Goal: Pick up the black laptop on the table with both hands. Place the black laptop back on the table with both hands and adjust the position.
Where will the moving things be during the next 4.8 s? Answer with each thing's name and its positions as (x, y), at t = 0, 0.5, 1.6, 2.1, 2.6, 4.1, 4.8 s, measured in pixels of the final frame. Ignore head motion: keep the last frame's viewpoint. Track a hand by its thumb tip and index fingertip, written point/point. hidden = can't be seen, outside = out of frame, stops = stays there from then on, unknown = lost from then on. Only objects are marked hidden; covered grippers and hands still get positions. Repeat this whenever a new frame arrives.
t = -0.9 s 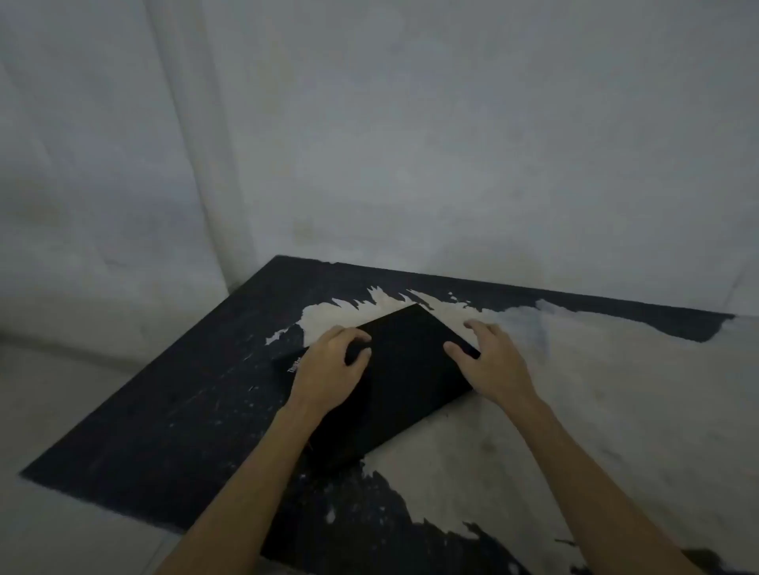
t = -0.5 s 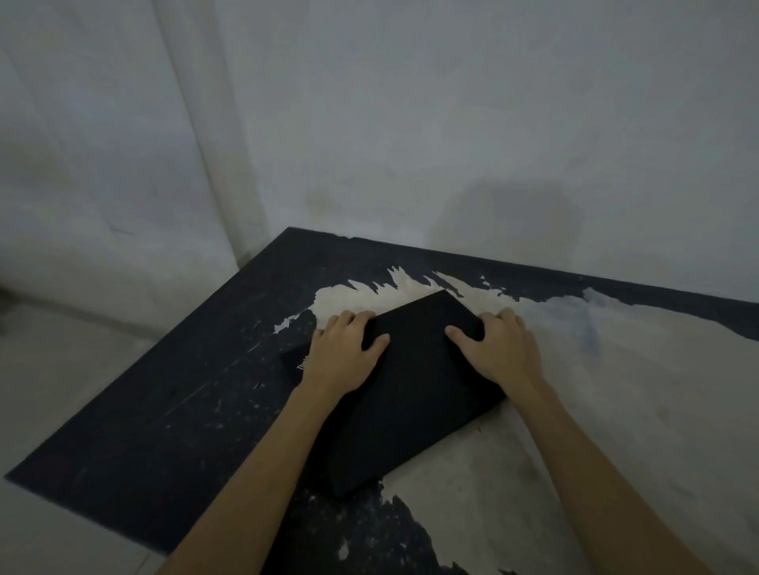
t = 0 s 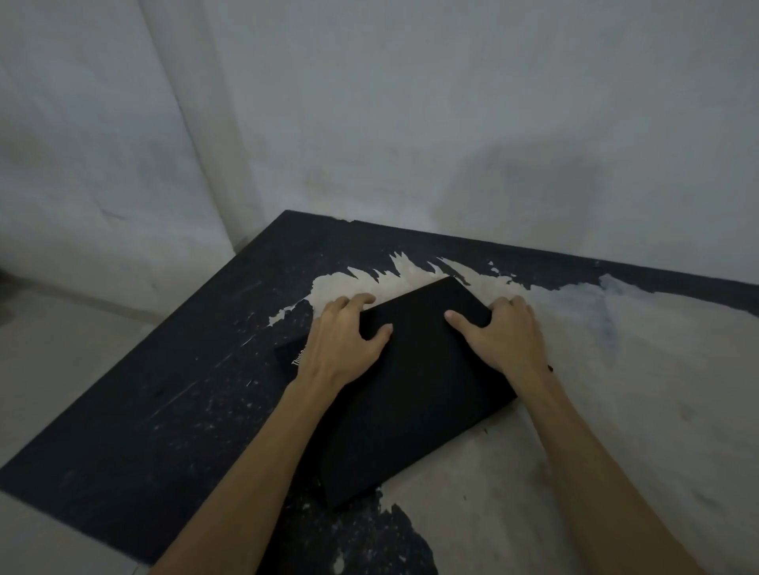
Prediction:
black ThinkPad laptop: (409, 379) (414, 374) (465, 322) (504, 302) (595, 306) (556, 332) (542, 354)
left hand: (388, 322)/(371, 294) (406, 282)/(395, 283) (372, 196)/(392, 251) (385, 204)/(419, 225) (473, 162)/(462, 195) (435, 245)/(448, 263) (457, 300)/(457, 284)
right hand: (449, 310)/(489, 323) (494, 276)/(500, 302) (563, 222)/(621, 181) (609, 209)/(590, 246) (669, 135)/(646, 189) (708, 281)/(724, 239) (647, 324)/(657, 310)

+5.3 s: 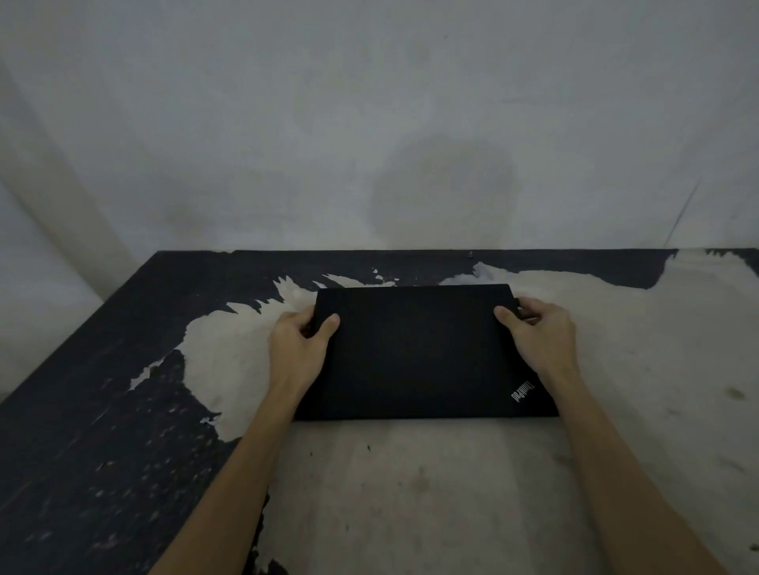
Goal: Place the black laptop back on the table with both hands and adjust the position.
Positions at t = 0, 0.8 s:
black ThinkPad laptop: (417, 349) (421, 328)
left hand: (333, 313)/(328, 305) (338, 292)/(328, 285)
right hand: (500, 305)/(510, 298) (498, 286)/(503, 286)

